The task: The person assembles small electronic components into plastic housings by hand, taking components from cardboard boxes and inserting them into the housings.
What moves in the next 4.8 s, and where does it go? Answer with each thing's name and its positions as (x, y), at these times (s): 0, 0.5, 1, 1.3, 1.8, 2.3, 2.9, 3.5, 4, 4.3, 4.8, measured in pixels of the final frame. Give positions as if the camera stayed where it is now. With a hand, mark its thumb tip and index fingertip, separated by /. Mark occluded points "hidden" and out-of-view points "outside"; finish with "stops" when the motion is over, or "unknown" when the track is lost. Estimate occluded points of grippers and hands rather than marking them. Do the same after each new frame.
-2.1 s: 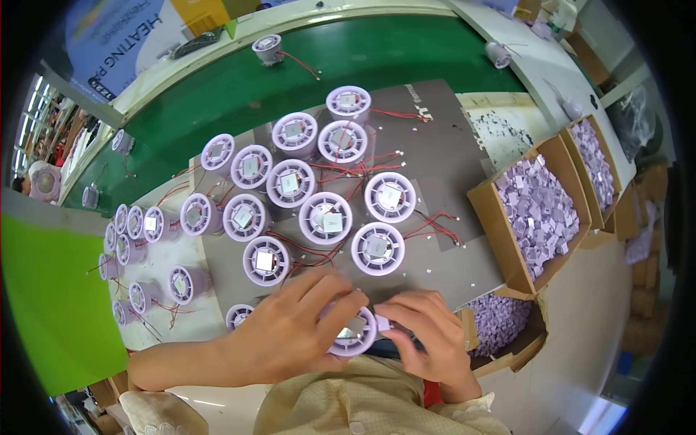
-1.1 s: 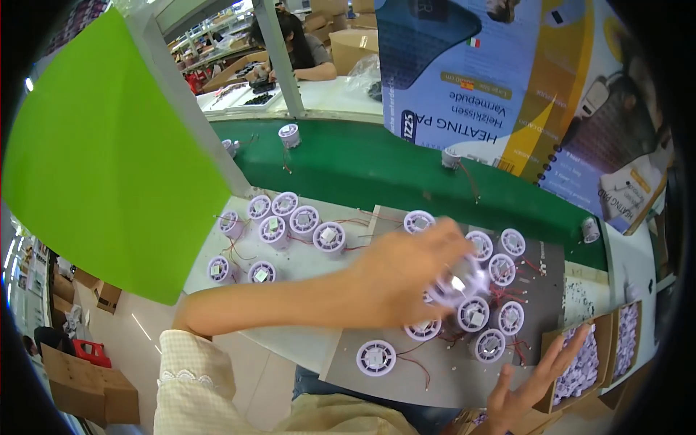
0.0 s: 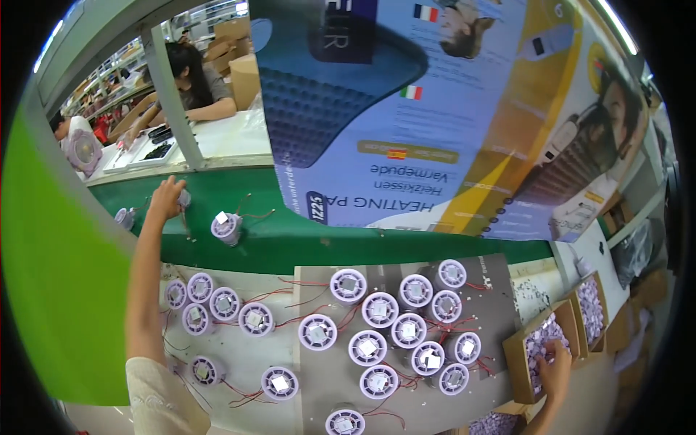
round lilac housing with wires: (183, 198) (272, 330) (389, 404) (403, 408) stops
round lilac housing with wires: (323, 193) (323, 193) (323, 193) (323, 193) (323, 193) (323, 193) (323, 193) (323, 193) (270, 194) (334, 220) (496, 282)
small square lilac component: hidden hidden (503, 391) (489, 400) (486, 402) (485, 403) hidden hidden hidden hidden hidden
left hand: (176, 207)/(183, 184) (297, 345)/(252, 306) (389, 408)/(386, 399) (408, 416)/(416, 408) (424, 422)/(429, 413) (454, 419)/(450, 409) (377, 351)/(371, 343) (221, 202)/(222, 182) (264, 203)/(276, 184) (261, 196)/(270, 188) (478, 294)/(500, 266)
right hand: (539, 361)/(548, 347) (550, 349)/(555, 340) (504, 397)/(508, 378) (494, 406)/(491, 384) (492, 407)/(488, 387) (485, 411)/(485, 392) (595, 313)/(603, 301) (541, 383)/(545, 377) (512, 394)/(515, 384) (520, 395)/(523, 386) (540, 372)/(545, 363)

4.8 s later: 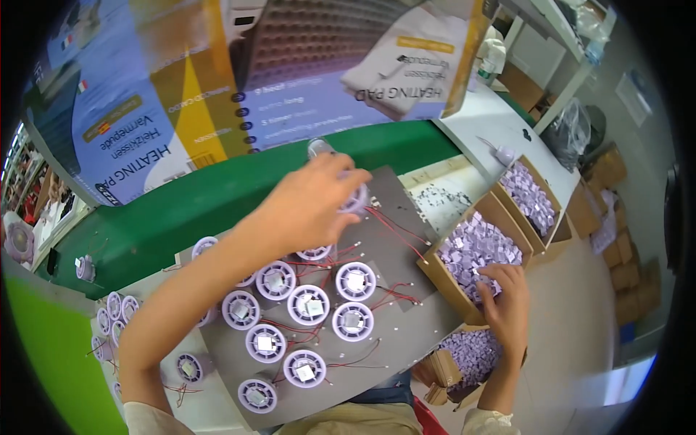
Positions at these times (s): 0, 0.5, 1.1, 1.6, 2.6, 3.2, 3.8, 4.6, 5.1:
round lilac housing with wires: (352, 197) (394, 226) stops
round lilac housing with wires: (320, 149) (320, 149) (309, 162) (225, 177) (126, 210) stops
small square lilac component: hidden hidden hidden hidden (413, 340) (409, 352) (422, 342) (402, 356) (392, 361)
left hand: (351, 217)/(364, 178) (388, 215)/(388, 190) (311, 166)/(307, 142) (211, 173)/(209, 157) (342, 406)/(348, 378) (349, 380)/(357, 365) (377, 368)/(379, 355) (370, 375)/(379, 367) (373, 371)/(377, 366)
right hand: (487, 286)/(489, 274) (483, 285)/(484, 275) (484, 280)/(485, 272) (481, 280)/(483, 271) (406, 353)/(413, 327) (404, 365)/(413, 336) (422, 349)/(419, 332) (399, 366)/(393, 342) (386, 376)/(385, 351)

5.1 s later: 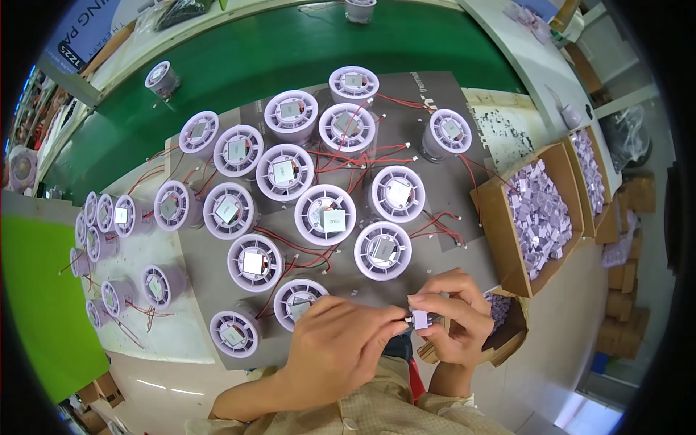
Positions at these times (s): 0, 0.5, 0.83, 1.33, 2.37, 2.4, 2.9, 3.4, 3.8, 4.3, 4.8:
round lilac housing with wires: (300, 304) (300, 304) (300, 304) (318, 315) (337, 330) (338, 334) (344, 339) (355, 343) (345, 360) (316, 371) (314, 381)
small square lilac component: (420, 319) (417, 333) (420, 337) (410, 323) (381, 323) (382, 323) (388, 330) (390, 327) (398, 343) (372, 358) (364, 372)
left hand: (391, 326)/(399, 321) (390, 336)/(393, 331) (402, 339)/(396, 315) (324, 333)/(343, 300) (334, 341)/(353, 297) (339, 346)/(353, 301) (356, 351)/(359, 307) (354, 350)/(371, 313) (375, 364)/(373, 321) (365, 380)/(341, 327) (358, 391)/(337, 337)
right hand: (409, 339)/(412, 301) (406, 352)/(407, 316) (407, 354)/(409, 316) (407, 334)/(415, 310) (387, 331)/(382, 313) (388, 332)/(381, 313) (398, 338)/(391, 318) (400, 335)/(391, 314) (401, 350)/(397, 324) (361, 374)/(378, 330) (364, 381)/(354, 365)

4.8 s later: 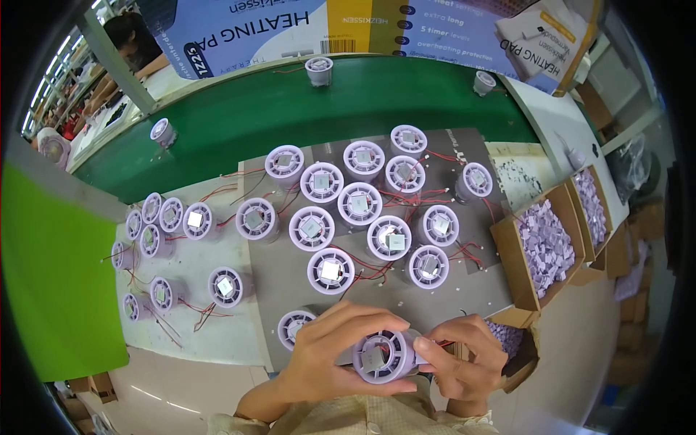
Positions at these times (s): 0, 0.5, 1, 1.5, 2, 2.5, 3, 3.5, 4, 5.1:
round lilac housing with wires: (384, 356) (389, 354) (324, 217) (195, 127) (175, 139) stops
round lilac housing with wires: (319, 71) (319, 71) (319, 71) (319, 71) (274, 84) (239, 98) (230, 406) (248, 387) hidden hidden
round lilac housing with wires: (297, 330) (297, 330) (297, 330) (297, 330) (297, 330) (297, 330) (297, 330) (339, 324) (393, 299) (393, 299)
small square lilac component: (419, 350) (423, 349) (385, 207) (205, 124) (186, 131) stops
small square lilac component: hidden hidden hidden hidden hidden hidden (357, 327) hidden hidden (377, 335)
left hand: (408, 373)/(402, 320) (414, 368)/(409, 319) (355, 247)/(325, 174) (209, 140)/(195, 121) (282, 85)/(279, 65) (274, 121)/(264, 91) (243, 415)/(246, 393) (259, 394)/(272, 370) (318, 351)/(324, 333) (325, 352)/(342, 348)
right hand: (413, 367)/(413, 343) (418, 362)/(417, 338) (511, 308)/(564, 262) (544, 271)/(551, 254) (536, 271)/(539, 256) (559, 254)/(555, 241) (349, 349)/(331, 338) (331, 343)/(335, 301) (409, 327)/(402, 304) (394, 335)/(371, 318)

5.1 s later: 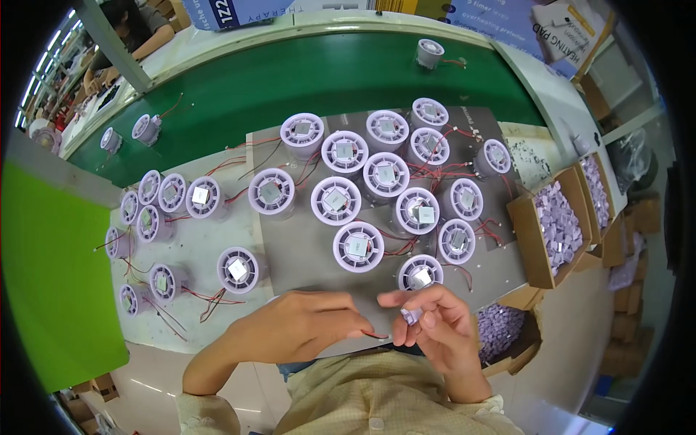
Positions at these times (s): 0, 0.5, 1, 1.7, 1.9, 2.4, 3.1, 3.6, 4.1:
round lilac housing with wires: hidden hidden (275, 311) (275, 311) (275, 311) (275, 311) (275, 311) (306, 320) (308, 334)
small square lilac component: (411, 314) (432, 302) (393, 305) (379, 316) (378, 316) (371, 322) (366, 334) (355, 332) (338, 333)
left hand: (351, 337)/(371, 331) (360, 320)/(359, 311) (361, 321)/(357, 316) (360, 322)/(358, 322) (366, 327)/(359, 321) (322, 338)/(331, 318) (331, 339)/(332, 324) (319, 342)/(330, 318) (314, 358)/(321, 309)
right hand: (430, 313)/(403, 297) (443, 307)/(424, 280) (399, 312)/(393, 284) (375, 332)/(377, 299) (374, 329)/(376, 298) (378, 335)/(369, 307) (371, 345)/(366, 322) (364, 343)/(353, 320) (350, 342)/(338, 320)

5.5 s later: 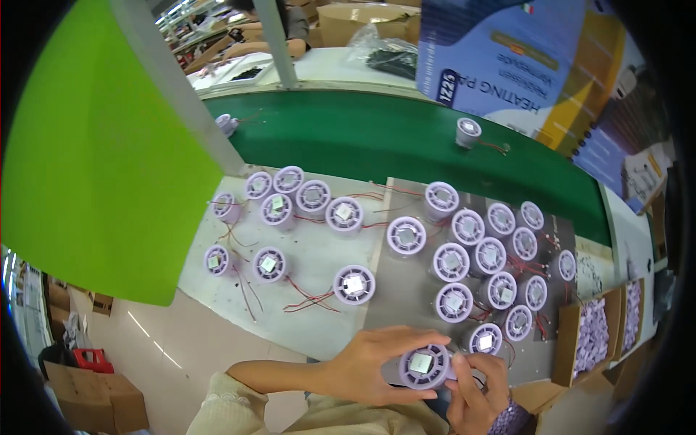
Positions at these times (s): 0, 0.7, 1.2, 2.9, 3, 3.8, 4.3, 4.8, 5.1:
round lilac housing with wires: (423, 365) (469, 318) (327, 135) (358, 151) stops
small square lilac component: (454, 366) (508, 317) (339, 134) (365, 146) stops
small square lilac component: hidden hidden hidden (487, 359) (486, 362) (472, 374) (469, 366) (464, 365) (465, 362)
left hand: (426, 389)/(444, 334) (451, 343)/(467, 281) (334, 145)/(326, 120) (387, 364)/(399, 354) (387, 363)/(400, 354) (443, 370)/(449, 369) (448, 363)/(450, 357) (447, 369)/(446, 366) (442, 370)/(442, 367)
right hand: (449, 379)/(451, 359) (468, 366)/(490, 325) (592, 337)/(601, 325) (480, 368)/(492, 347) (478, 371)/(489, 349) (464, 381)/(477, 363) (463, 374)/(477, 355) (462, 371)/(472, 351) (463, 370)/(470, 349)

